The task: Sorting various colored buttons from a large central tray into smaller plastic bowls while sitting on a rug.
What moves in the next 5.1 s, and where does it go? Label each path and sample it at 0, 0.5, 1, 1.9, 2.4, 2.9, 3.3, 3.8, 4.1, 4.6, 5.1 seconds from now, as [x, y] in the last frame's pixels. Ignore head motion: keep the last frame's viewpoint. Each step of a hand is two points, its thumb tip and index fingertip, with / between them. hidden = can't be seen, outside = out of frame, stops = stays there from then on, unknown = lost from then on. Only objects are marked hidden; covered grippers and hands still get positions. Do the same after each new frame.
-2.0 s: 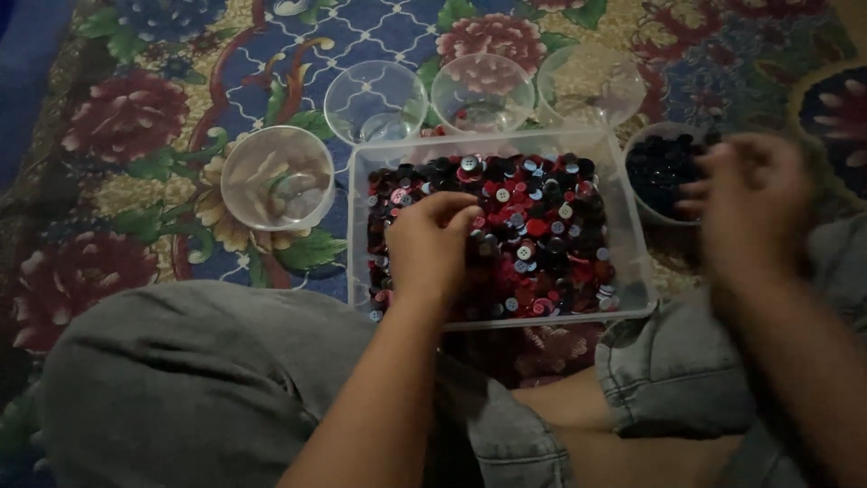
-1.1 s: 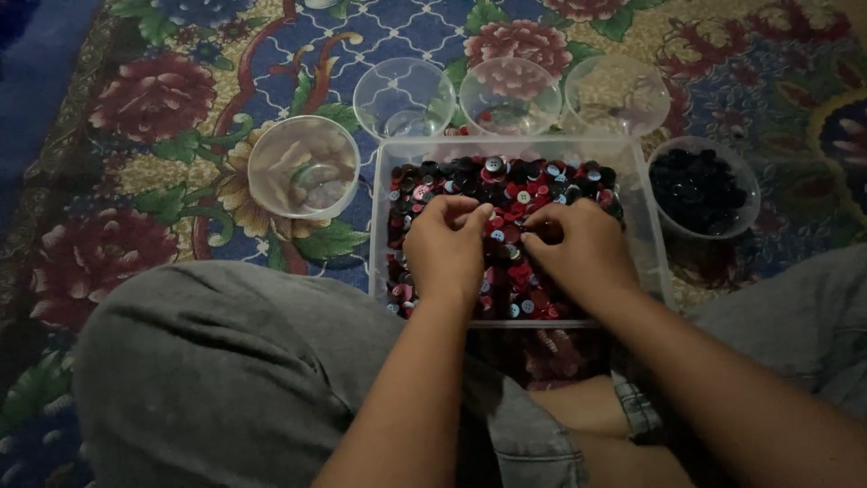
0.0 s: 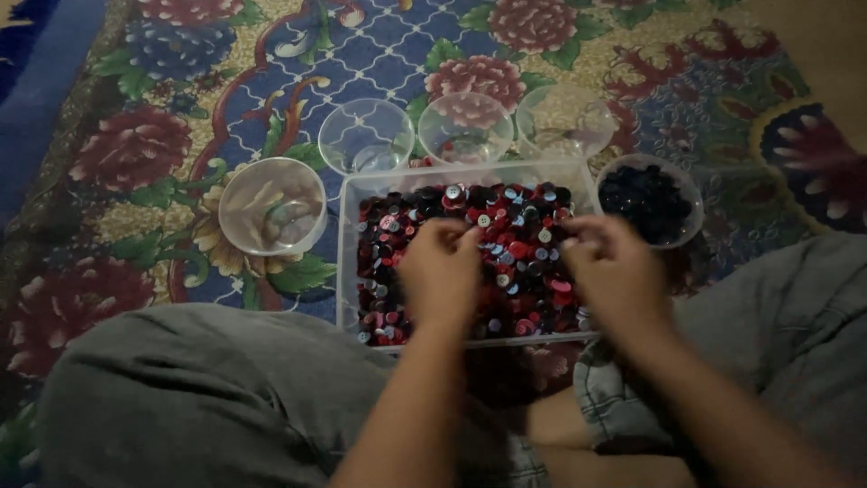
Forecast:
dark button: hidden hidden hidden hidden hidden hidden [477, 254] [518, 240] [530, 241] hidden hidden
left hand: [477, 237]/[470, 235] [494, 240]/[481, 229] [431, 268]/[425, 259] [458, 275]/[455, 277] [429, 243]/[420, 230] [434, 243]/[429, 233] [436, 226]/[435, 222] [477, 246]/[472, 242] [483, 260]/[471, 256] [428, 249]/[415, 244] [456, 274]/[455, 266]
right hand: [575, 250]/[572, 233] [537, 282]/[535, 266] [508, 246]/[530, 208] [525, 257]/[517, 245] [477, 265]/[472, 256] [460, 268]/[462, 260] [481, 257]/[483, 255] [524, 235]/[521, 238] [535, 238]/[533, 239] [589, 215]/[589, 211] [509, 281]/[504, 264]

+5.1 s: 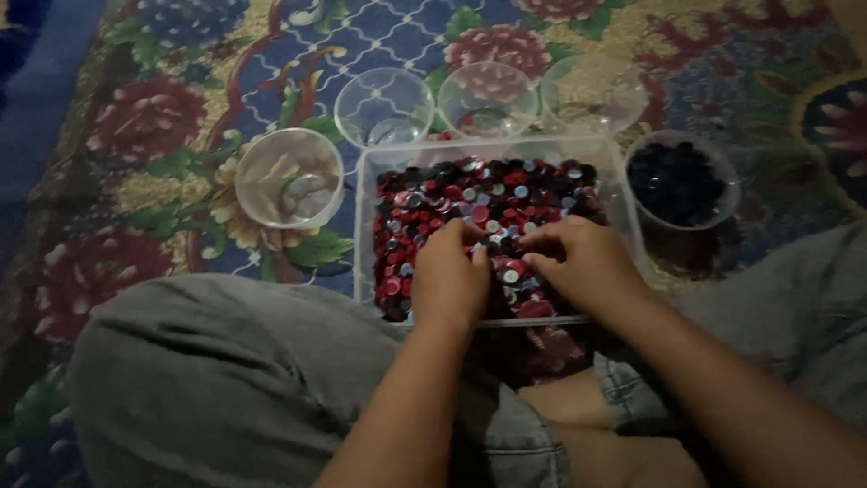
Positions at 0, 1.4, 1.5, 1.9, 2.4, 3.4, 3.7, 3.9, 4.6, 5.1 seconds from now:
dark button: hidden [503, 234] [511, 242] [533, 245] [667, 153] hidden hidden hidden hidden hidden
left hand: [480, 252]/[479, 244] [491, 248]/[492, 237] [503, 253]/[502, 244] [511, 260]/[516, 241] [457, 251]/[410, 195] [467, 210]/[437, 189] [445, 218]/[442, 199] [453, 229]/[455, 210] [473, 244]/[463, 234] [475, 249]/[472, 243]
right hand: [534, 262]/[530, 245] [618, 198]/[620, 178] [553, 234]/[549, 219] [545, 252]/[544, 247] [670, 179]/[675, 161] [554, 206]/[549, 202] [577, 223]/[572, 203] [559, 246]/[547, 225] [530, 232]/[533, 230] [713, 163]/[720, 157]

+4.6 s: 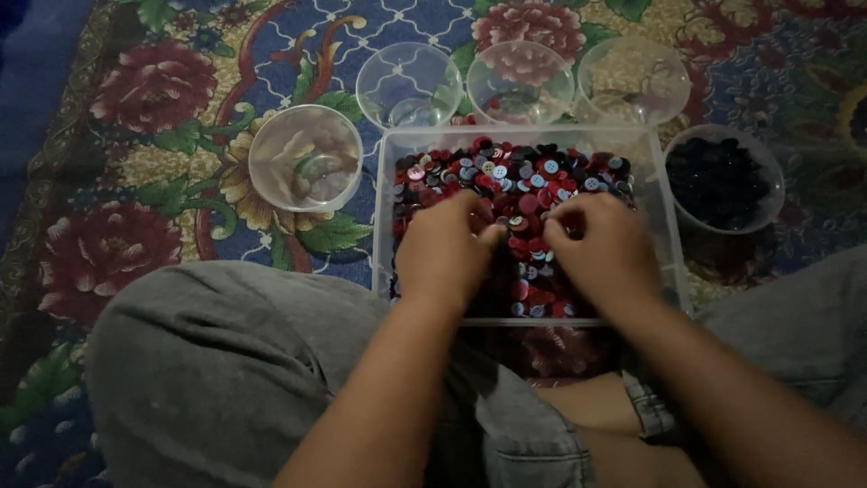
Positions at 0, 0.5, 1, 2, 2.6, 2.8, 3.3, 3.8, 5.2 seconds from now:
left hand: [494, 235]/[483, 224] [495, 241]/[492, 234] [528, 233]/[525, 222] [489, 235]/[486, 227] [490, 233]/[492, 225] [508, 245]/[516, 226] [452, 232]/[438, 214] [504, 240]/[478, 232] [551, 241]/[546, 229]
right hand: [553, 224]/[556, 222] [759, 157]/[766, 151] [541, 238]/[542, 226] [651, 224]/[644, 202] [558, 230]/[555, 196] [535, 267]/[528, 251] [544, 233]/[542, 222] [541, 223]/[544, 213] [568, 243]/[568, 228]

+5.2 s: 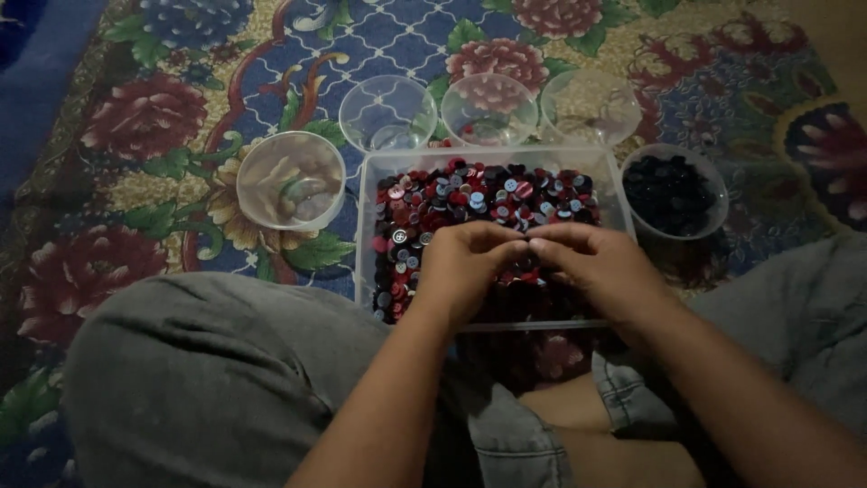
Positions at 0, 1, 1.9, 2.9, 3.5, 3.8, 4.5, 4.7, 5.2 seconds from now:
left hand: [521, 248]/[516, 238] [454, 243]/[445, 230] [467, 231]/[459, 228] [517, 234]/[513, 229] [522, 246]/[513, 244] [524, 246]/[517, 249] [505, 228]/[506, 253] [448, 215]/[447, 226] [458, 242]/[460, 229]
right hand: [535, 248]/[536, 236] [563, 241]/[558, 226] [505, 210]/[504, 199] [540, 231]/[538, 218] [552, 231]/[551, 209] [549, 238]/[552, 218] [542, 252]/[540, 230] [632, 211]/[636, 184] [537, 250]/[528, 224]

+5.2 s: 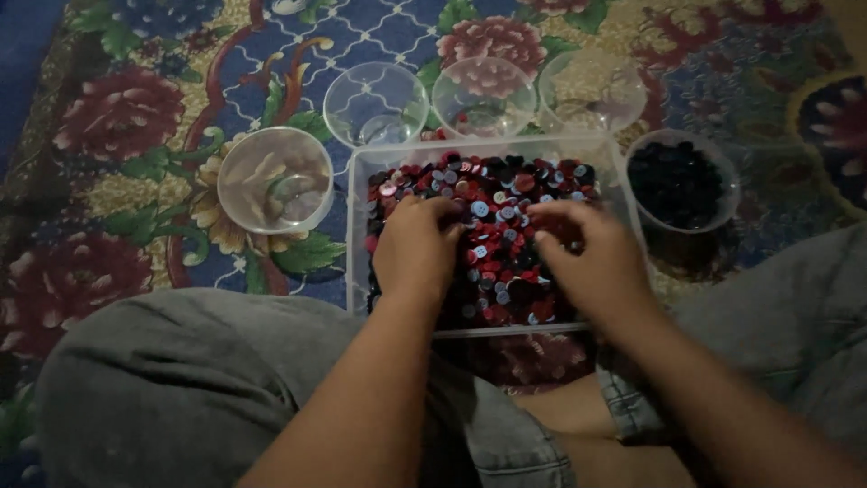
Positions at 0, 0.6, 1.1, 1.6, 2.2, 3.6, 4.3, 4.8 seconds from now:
left hand: [457, 233]/[459, 218] [456, 210]/[451, 213] [551, 195]/[537, 197] [566, 194]/[552, 185] [473, 291]/[420, 249] [414, 214]/[426, 178] [435, 213]/[439, 191] [457, 229]/[459, 202]
right hand: [542, 240]/[532, 212] [478, 235]/[473, 216] [538, 261]/[525, 261] [538, 281]/[534, 264] [532, 281]/[548, 252] [577, 211]/[570, 191] [559, 243]/[560, 210] [494, 254]/[485, 211]

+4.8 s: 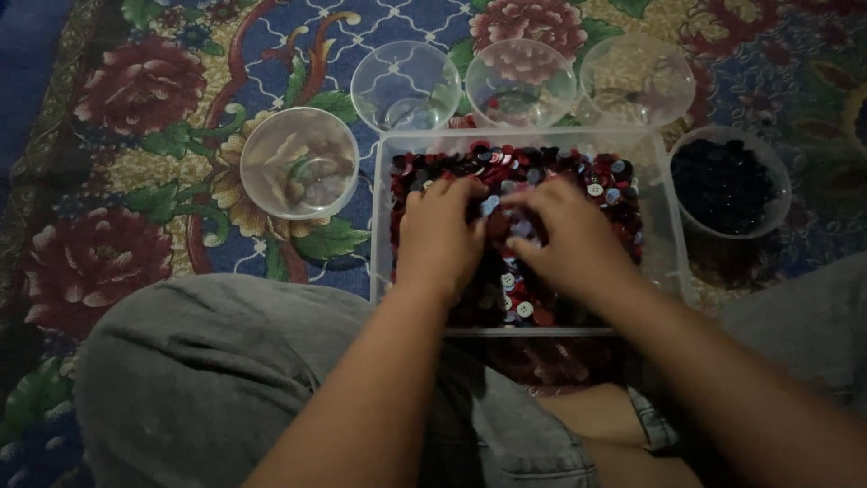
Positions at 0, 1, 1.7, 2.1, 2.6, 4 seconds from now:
left hand: [480, 222]/[483, 195] [479, 222]/[480, 212] [507, 226]/[499, 225] [505, 234]/[499, 229] [500, 226]/[495, 226] [702, 148]/[689, 147]
right hand: [516, 250]/[509, 205] [554, 245]/[547, 224] [626, 202]/[624, 191] [703, 169]/[705, 153] [552, 237]/[550, 225] [577, 271]/[566, 261]

